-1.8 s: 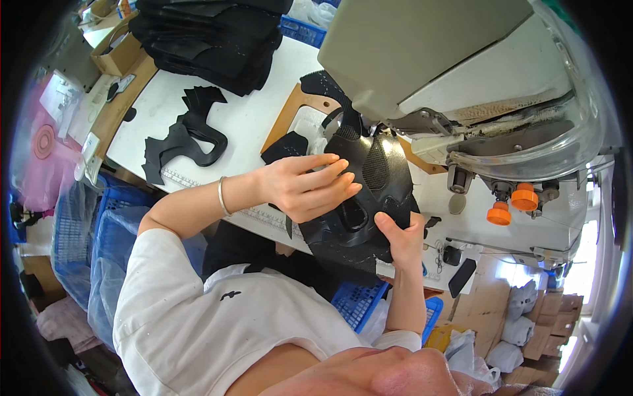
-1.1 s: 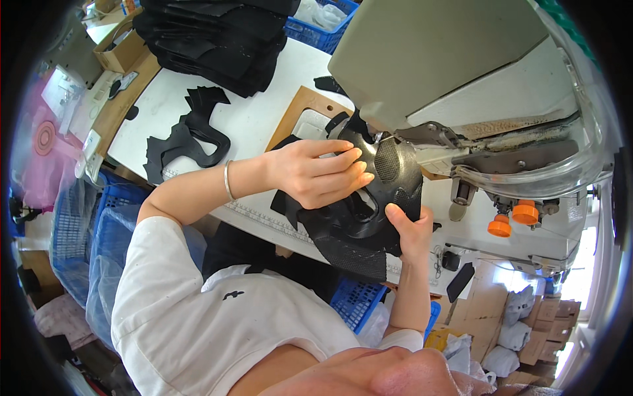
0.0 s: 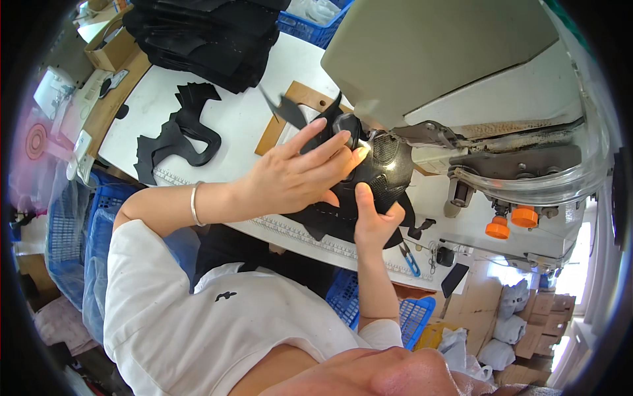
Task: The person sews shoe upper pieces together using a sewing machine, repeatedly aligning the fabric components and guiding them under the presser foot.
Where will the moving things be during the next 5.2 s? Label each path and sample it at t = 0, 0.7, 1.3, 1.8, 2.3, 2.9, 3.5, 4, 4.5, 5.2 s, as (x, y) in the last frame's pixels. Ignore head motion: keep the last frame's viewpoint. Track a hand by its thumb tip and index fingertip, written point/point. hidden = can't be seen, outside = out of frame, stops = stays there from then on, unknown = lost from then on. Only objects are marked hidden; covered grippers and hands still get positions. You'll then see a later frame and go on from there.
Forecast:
black shoe upper with stitched overlay: (364, 170) (356, 156) (357, 156) (357, 156) (360, 158) (361, 158) (358, 146) (347, 135) (345, 153) (349, 147)
left hand: (332, 194)/(354, 152) (320, 164)/(333, 155) (343, 148)/(345, 137) (344, 151)/(351, 139) (343, 155)/(353, 145) (341, 162)/(354, 140) (318, 185)/(352, 149) (335, 185)/(356, 151) (318, 161)/(339, 147) (315, 163)/(342, 147)
right hand: (359, 185)/(359, 184) (353, 164)/(350, 161) (361, 164)/(357, 158) (378, 157)/(373, 156) (388, 147)/(382, 152) (341, 181)/(337, 167) (341, 166)/(329, 156) (359, 164)/(356, 152) (325, 164)/(326, 152) (321, 161)/(317, 154)

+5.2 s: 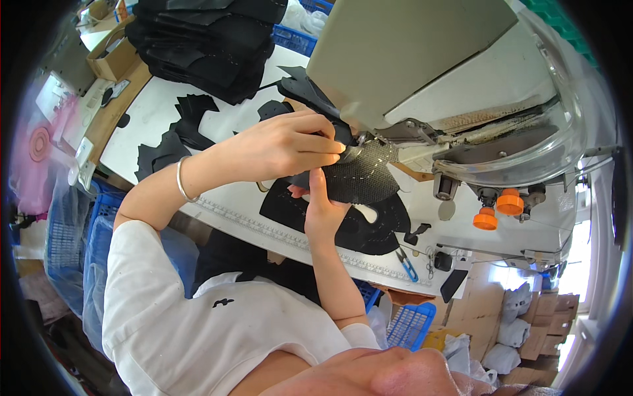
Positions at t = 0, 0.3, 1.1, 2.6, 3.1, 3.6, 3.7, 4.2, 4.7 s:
black shoe upper with stitched overlay: (341, 153) (344, 151) (332, 152) (342, 170) (341, 172) (348, 170) (348, 169) (355, 171) (359, 180)
left hand: (309, 169)/(334, 152) (315, 165)/(335, 148) (335, 166)/(345, 149) (314, 178)/(341, 164) (312, 193)/(326, 189) (321, 195)/(336, 199) (322, 195)/(338, 199) (331, 183)/(346, 187) (331, 167)/(345, 166)
right hand: (315, 168)/(311, 161) (323, 165)/(319, 158) (351, 163)/(341, 174) (384, 207)/(388, 212) (376, 212)/(383, 222) (374, 197)/(373, 199) (374, 201)/(372, 208) (387, 195)/(389, 215) (388, 187)/(392, 199)

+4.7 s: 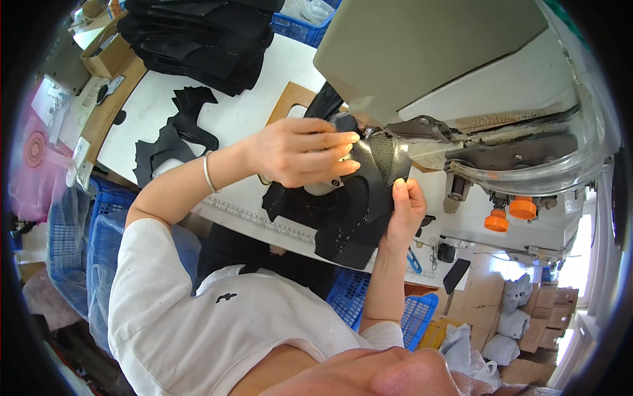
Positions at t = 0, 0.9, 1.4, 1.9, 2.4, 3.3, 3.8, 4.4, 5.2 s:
black shoe upper with stitched overlay: (364, 173) (353, 159) (348, 153) (336, 133) (339, 120) (365, 124) (353, 109) (252, 175) (155, 27)
black mesh shoe upper base: (307, 206) (307, 206) (307, 206) (307, 206) (307, 206) (307, 206) (307, 206) (307, 206) (353, 211)
left hand: (335, 161)/(350, 160) (336, 206)/(347, 194) (344, 188)/(348, 181) (348, 169)/(365, 158) (353, 171)/(368, 156) (340, 122)/(351, 117) (350, 99)/(358, 72) (227, 124)/(237, 113) (145, 8)/(129, 4)
right hand: (393, 180)/(397, 193) (369, 175)/(367, 195) (375, 157)/(370, 181) (404, 152)/(408, 140) (397, 171)/(392, 148) (396, 160)/(389, 136) (380, 177)/(387, 160) (304, 167)/(302, 155) (386, 204)/(409, 178)

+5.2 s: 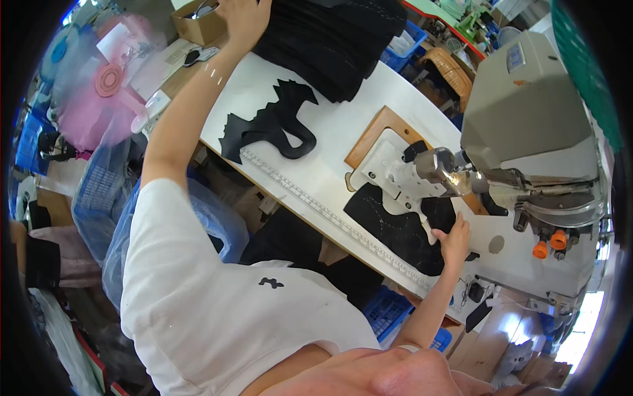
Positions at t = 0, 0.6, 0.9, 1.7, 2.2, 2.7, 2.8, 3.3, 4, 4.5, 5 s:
black shoe upper with stitched overlay: (292, 15) (386, 26) stops
black mesh shoe upper base: (410, 233) (438, 257) (431, 205) (443, 198) (445, 203) (443, 202) (444, 203) (459, 196) (458, 199) (458, 196) (446, 190)
black curved leather overlay: (272, 119) (279, 109) (330, 163) (427, 220) (429, 215) (428, 215) (428, 217) (443, 206) (442, 204) (443, 204) (444, 193)
left hand: outside (269, 82)/(282, 77) (321, 112)/(343, 98) (416, 196)/(433, 191) (430, 202)/(447, 185) (433, 204)/(444, 185) (436, 205)/(444, 186) (428, 186)/(437, 171) (430, 183)/(430, 164) (430, 182)/(430, 164) (437, 220)/(453, 206)
right hand: (436, 234)/(460, 215) (474, 255)/(478, 255) (470, 213)/(480, 211) (458, 204)/(462, 202) (461, 185)/(465, 178) (465, 186)/(468, 179) (466, 192)/(468, 186) (452, 219)/(457, 218) (448, 215)/(449, 224) (445, 215)/(460, 218) (460, 211)/(470, 203)

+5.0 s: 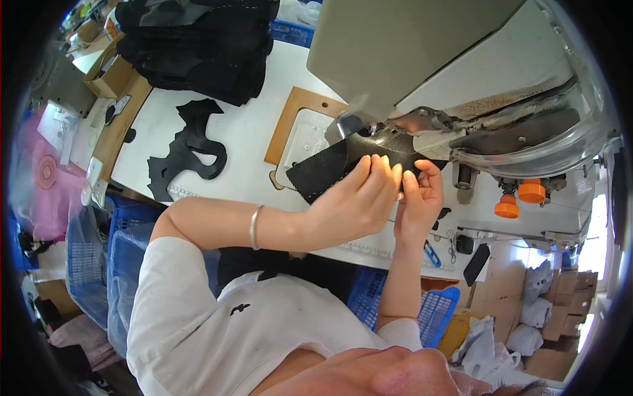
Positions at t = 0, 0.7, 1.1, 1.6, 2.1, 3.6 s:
black mesh shoe upper base: (371, 158) (372, 156) (370, 166) (368, 179) (372, 186) (374, 178)
black curved leather overlay: (374, 161) (378, 184) (350, 191) (341, 208) (340, 211) (346, 194)
left hand: (377, 193)/(390, 173) (359, 177)/(369, 163) (336, 158)/(353, 152) (348, 184)/(358, 176) (355, 199)/(363, 191) (340, 168)/(347, 165)
right hand: (405, 174)/(416, 160) (416, 160)/(423, 153) (401, 173)/(407, 167) (389, 211)/(382, 206) (385, 208)/(384, 207) (384, 205)/(384, 202)

